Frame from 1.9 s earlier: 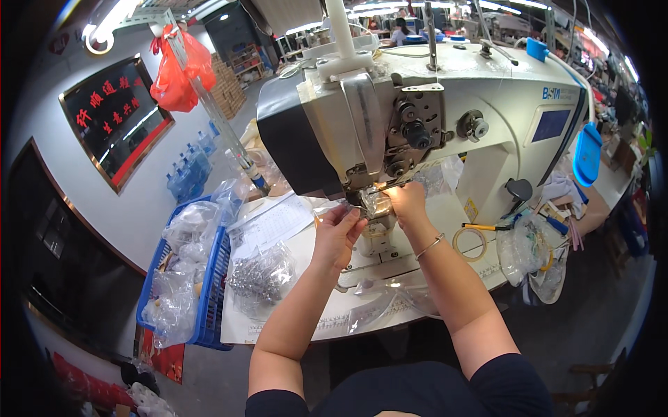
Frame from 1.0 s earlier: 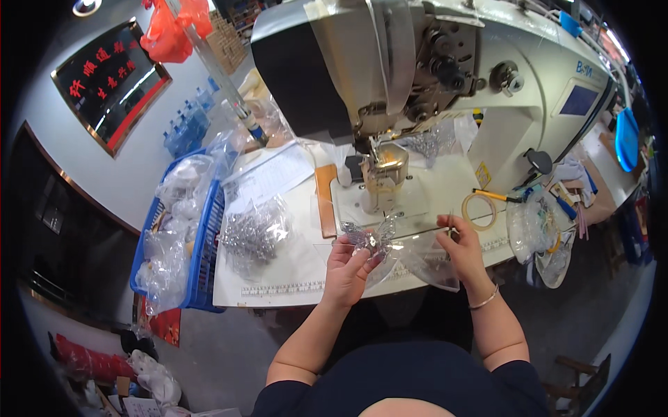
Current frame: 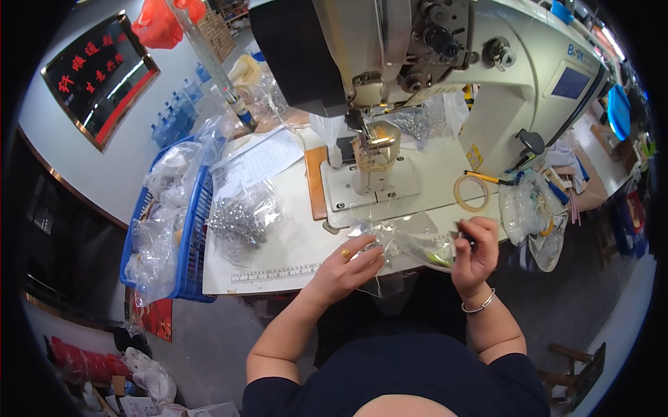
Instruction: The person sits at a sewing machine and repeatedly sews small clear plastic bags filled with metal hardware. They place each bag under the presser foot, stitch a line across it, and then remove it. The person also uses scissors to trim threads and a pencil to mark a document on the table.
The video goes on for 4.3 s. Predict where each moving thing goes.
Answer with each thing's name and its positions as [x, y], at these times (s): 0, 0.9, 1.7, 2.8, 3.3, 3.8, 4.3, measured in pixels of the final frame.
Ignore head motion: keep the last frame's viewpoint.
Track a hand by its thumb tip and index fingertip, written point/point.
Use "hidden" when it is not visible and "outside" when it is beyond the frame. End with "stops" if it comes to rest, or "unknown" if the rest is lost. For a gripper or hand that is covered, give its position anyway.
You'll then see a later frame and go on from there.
clear plastic piece with silver ornament: [373, 246] [370, 256] [374, 253] [364, 248] [347, 226] [359, 231] [320, 219]
small metal thread snips: [462, 232] [380, 247] [385, 244] [395, 258] [432, 203] [420, 214] [426, 213]
left hand: [367, 265]/[382, 257] [369, 272]/[376, 260] [370, 270]/[375, 259] [354, 263]/[342, 227] [336, 232]/[319, 207] [336, 235]/[336, 206] [321, 230]/[305, 207]
right hand: [456, 237]/[463, 222] [390, 251]/[389, 242] [395, 247]/[397, 238] [397, 269]/[383, 254] [417, 201]/[413, 187] [402, 209]/[397, 206] [417, 203]/[408, 201]

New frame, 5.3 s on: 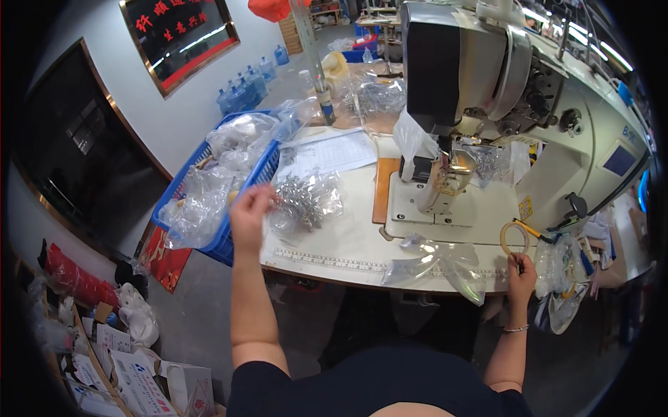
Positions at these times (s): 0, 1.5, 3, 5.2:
small metal thread snips: [517, 263] [505, 271] [478, 254] [492, 255]
left hand: [266, 190]/[272, 188] [288, 192]/[291, 186] [432, 257]/[436, 253] [431, 264]/[432, 261]
right hand: [511, 258]/[513, 257] [501, 268]/[502, 262] [468, 254]/[471, 237] [476, 253]/[477, 246]

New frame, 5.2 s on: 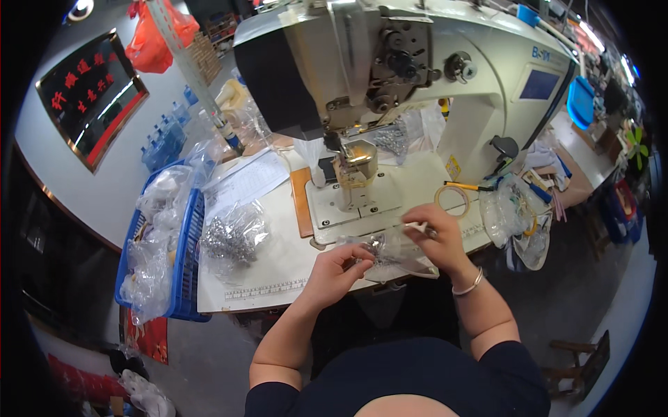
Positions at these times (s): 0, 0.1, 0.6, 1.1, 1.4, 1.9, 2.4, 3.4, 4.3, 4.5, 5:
clear plastic piece with silver ornament: [374, 248] [379, 251] [382, 209] [374, 246] [372, 249] [372, 251] [371, 254] [371, 253] [374, 253] [373, 254] [371, 257]
small metal thread snips: [427, 229] [403, 241] [407, 199] [404, 229] [402, 230] [405, 230] [404, 233] [404, 233] [403, 236] [404, 237] [398, 243]
left hand: [367, 260]/[367, 256] [370, 267]/[370, 263] [366, 256]/[367, 248] [360, 247]/[358, 247] [361, 247]/[357, 247] [361, 251]/[360, 252] [361, 251]/[358, 251] [361, 250]/[358, 253] [369, 254]/[365, 249] [371, 259]/[371, 252] [365, 258]/[367, 256]
right hand: [410, 233]/[409, 226] [390, 255]/[387, 247] [390, 204]/[390, 209] [384, 235]/[388, 240] [384, 238]/[386, 242] [385, 242]/[387, 243] [382, 244]/[387, 245] [383, 246]/[386, 244] [376, 249]/[381, 242] [377, 251]/[383, 247] [377, 252]/[380, 253]

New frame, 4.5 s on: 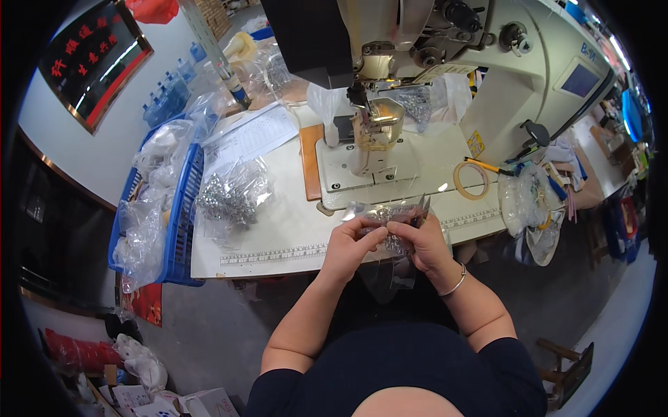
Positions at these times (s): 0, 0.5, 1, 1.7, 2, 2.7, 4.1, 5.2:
clear plastic piece with silver ornament: [386, 226] [383, 229] [383, 230] [385, 181] [372, 169] [369, 119] [364, 121] [380, 215]
small metal thread snips: [422, 212] [414, 217] [420, 219] [427, 175] [416, 164] [400, 112] [405, 117] [435, 218]
left hand: [383, 232]/[383, 223] [376, 230]/[378, 227] [385, 235]/[381, 232] [380, 189]/[387, 160] [338, 184]/[369, 151] [348, 115]/[356, 116] [351, 116]/[344, 110] [375, 227]/[366, 204]
right hand: [391, 224]/[397, 220] [390, 225]/[392, 226] [406, 227]/[404, 212] [403, 179]/[409, 174] [393, 166]/[402, 162] [383, 117]/[393, 124] [387, 114]/[391, 116] [419, 225]/[434, 187]

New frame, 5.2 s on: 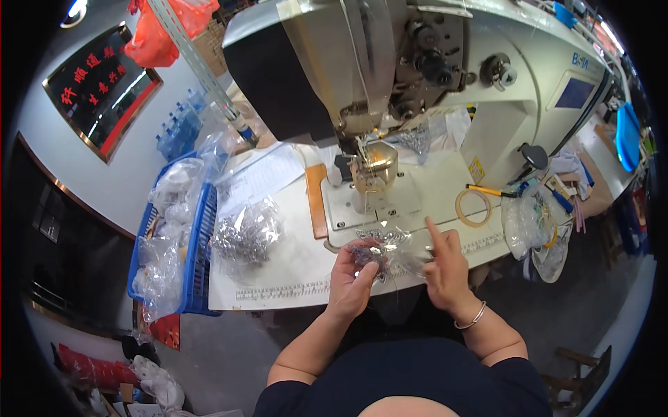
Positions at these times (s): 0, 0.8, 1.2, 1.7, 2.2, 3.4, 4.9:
clear plastic piece with silver ornament: [380, 253] [384, 267] [382, 276] [388, 276] [391, 275] [369, 264] [372, 269]
small metal thread snips: [431, 253] [471, 282] [402, 280] [402, 275] [420, 274] [422, 228] [370, 239]
left hand: [375, 265]/[366, 243] [370, 284]/[388, 276] [370, 295]/[384, 291] [380, 295]/[393, 292] [375, 291]/[383, 279] [355, 276]/[355, 250] [343, 265]/[361, 248]
right hand: [416, 261]/[428, 224] [460, 284]/[473, 275] [414, 289]/[412, 278] [411, 286]/[407, 273] [401, 292]/[406, 261] [403, 240]/[397, 213] [360, 255]/[367, 243]

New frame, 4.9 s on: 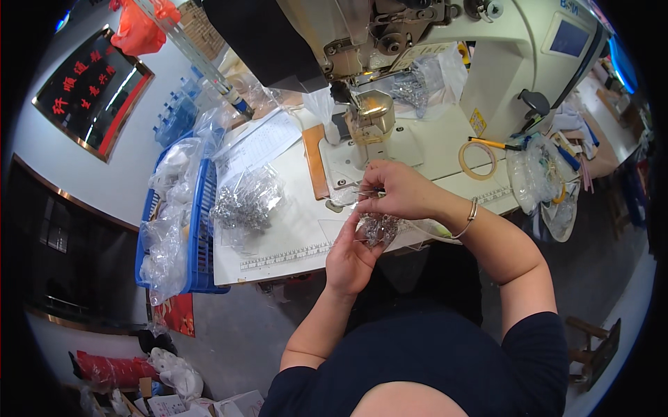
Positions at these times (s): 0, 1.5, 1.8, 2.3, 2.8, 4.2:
clear plastic piece with silver ornament: [377, 225] [367, 226] [372, 225] [369, 214] [375, 222] [390, 207]
small metal thread snips: [373, 193] [402, 197] [385, 209] [396, 200] [431, 184] [431, 182]
left hand: [347, 223]/[365, 205] [359, 235]/[350, 211] [371, 238]/[358, 210] [368, 223]/[363, 208] [367, 233]/[367, 217] [375, 204]/[398, 172]
right hand: [363, 210]/[370, 197] [396, 204]/[387, 204] [376, 229]/[379, 213] [371, 209]/[382, 205] [424, 160]/[422, 160] [405, 196]/[408, 193]

